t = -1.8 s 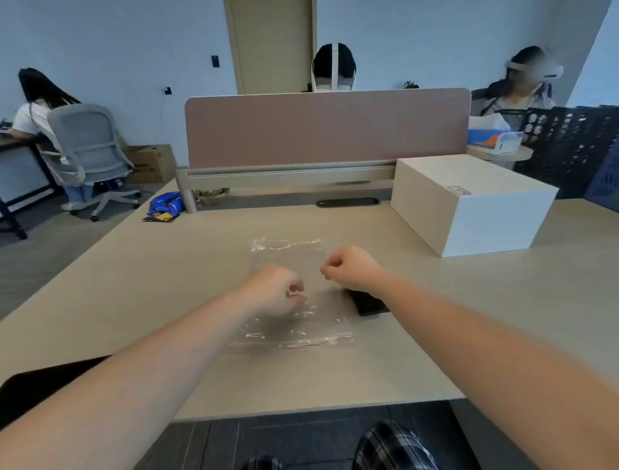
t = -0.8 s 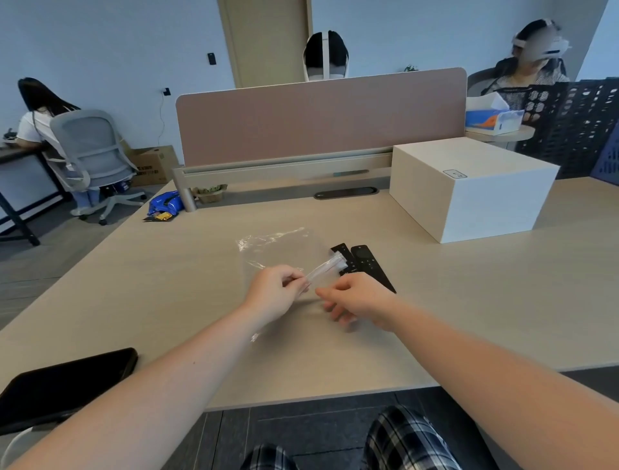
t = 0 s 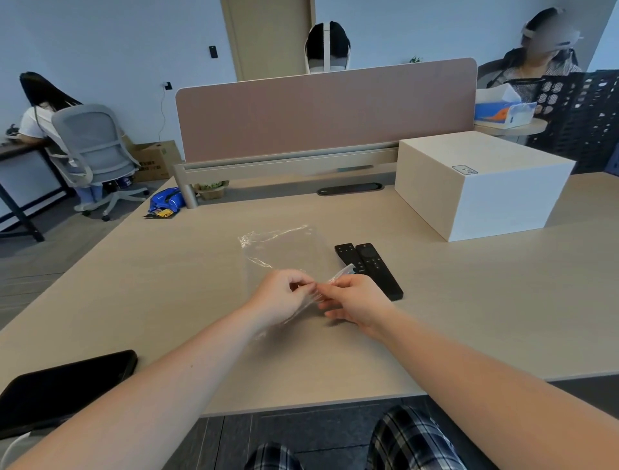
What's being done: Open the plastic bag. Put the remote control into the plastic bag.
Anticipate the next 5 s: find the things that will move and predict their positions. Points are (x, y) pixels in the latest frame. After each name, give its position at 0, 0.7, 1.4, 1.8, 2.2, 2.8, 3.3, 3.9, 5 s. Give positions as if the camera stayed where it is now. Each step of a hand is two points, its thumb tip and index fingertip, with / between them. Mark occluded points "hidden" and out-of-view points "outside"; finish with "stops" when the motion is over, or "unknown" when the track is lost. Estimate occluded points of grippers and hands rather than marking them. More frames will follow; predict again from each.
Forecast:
clear plastic zip bag: (287, 269) (287, 272) (282, 275) (293, 267) (296, 264) (297, 266) (294, 252) (318, 253) (313, 255)
black remote control: (352, 264) (352, 264) (352, 264) (352, 264) (352, 264) (353, 265) (336, 233) (342, 267) (292, 251)
left hand: (315, 285)/(321, 290) (312, 291)/(312, 305) (272, 277)/(276, 268) (267, 278)/(291, 238) (266, 272)/(280, 263) (266, 298)/(290, 269) (281, 276)/(284, 250) (304, 284)/(317, 258) (304, 293)/(316, 277)
right hand: (316, 285)/(314, 293) (311, 284)/(319, 296) (336, 290)/(334, 299) (338, 287)/(337, 295) (334, 272)/(350, 286) (368, 284)/(367, 270) (358, 247)/(353, 236) (343, 273)/(347, 272) (331, 285)/(321, 277)

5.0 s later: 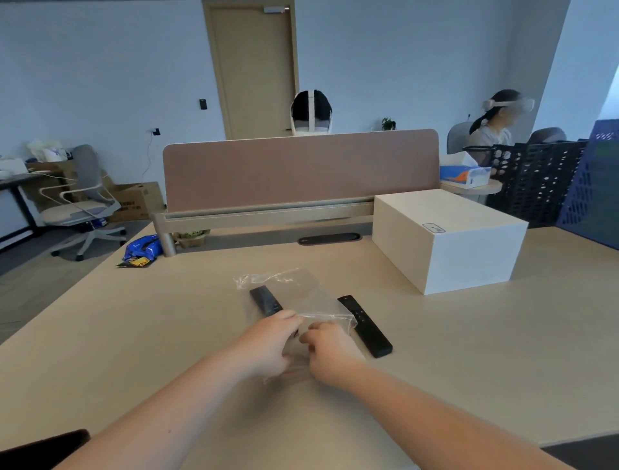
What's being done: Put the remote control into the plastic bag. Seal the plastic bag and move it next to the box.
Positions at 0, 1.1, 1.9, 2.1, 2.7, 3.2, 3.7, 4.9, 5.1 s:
black remote control: (271, 306) (271, 306) (271, 306) (271, 306) (271, 306) (271, 306) (271, 306) (269, 319) (269, 317)
black remote control: (366, 326) (351, 294) (331, 337) (323, 330) (303, 317) (294, 302) (295, 301) (291, 309) (291, 308)
left hand: (282, 353)/(295, 335) (278, 341)/(301, 308) (277, 332)/(294, 297) (276, 339)/(296, 304) (271, 342)/(291, 304) (271, 342)/(295, 308) (271, 365)/(267, 365) (261, 355)/(259, 358) (263, 356)/(260, 361)
right hand: (311, 344)/(301, 334) (366, 305)/(361, 288) (336, 345)/(339, 342) (325, 337)/(331, 335) (331, 339)/(316, 330) (332, 330)/(319, 328) (338, 318)/(332, 321) (277, 353)/(287, 362) (275, 357)/(287, 364)

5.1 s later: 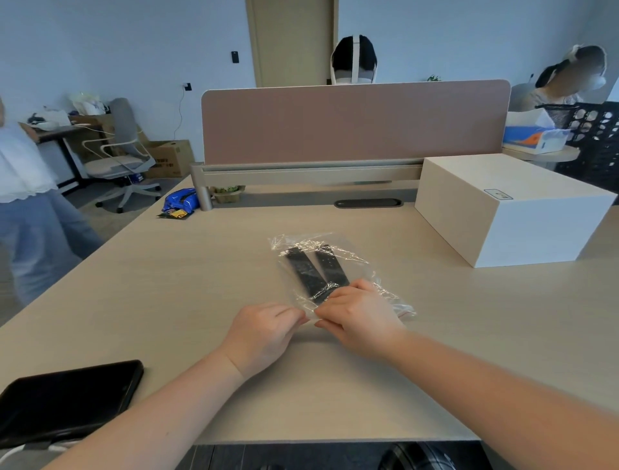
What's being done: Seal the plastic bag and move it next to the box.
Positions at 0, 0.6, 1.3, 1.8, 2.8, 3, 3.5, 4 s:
clear plastic zip bag: (332, 277) (332, 279) (329, 280) (333, 284) (334, 287) (341, 278) (390, 243) (401, 235)
black remote control: (309, 275) (308, 275) (310, 278) (310, 276) (310, 273) (322, 266) (377, 237) (390, 229)
black remote control: (333, 268) (332, 269) (334, 272) (336, 271) (335, 270) (346, 266) (396, 238) (408, 229)
left hand: (306, 312)/(301, 317) (302, 317)/(298, 326) (304, 314)/(292, 326) (297, 323)/(285, 335) (331, 301)/(307, 273) (340, 296)/(322, 272) (393, 259)/(373, 244) (405, 246)/(387, 234)
right hand: (318, 315)/(327, 322) (320, 314)/(321, 328) (373, 306)/(372, 316) (426, 308)/(423, 317) (367, 277)/(369, 258) (380, 276)/(370, 256) (437, 247)/(426, 234) (439, 235)/(434, 231)

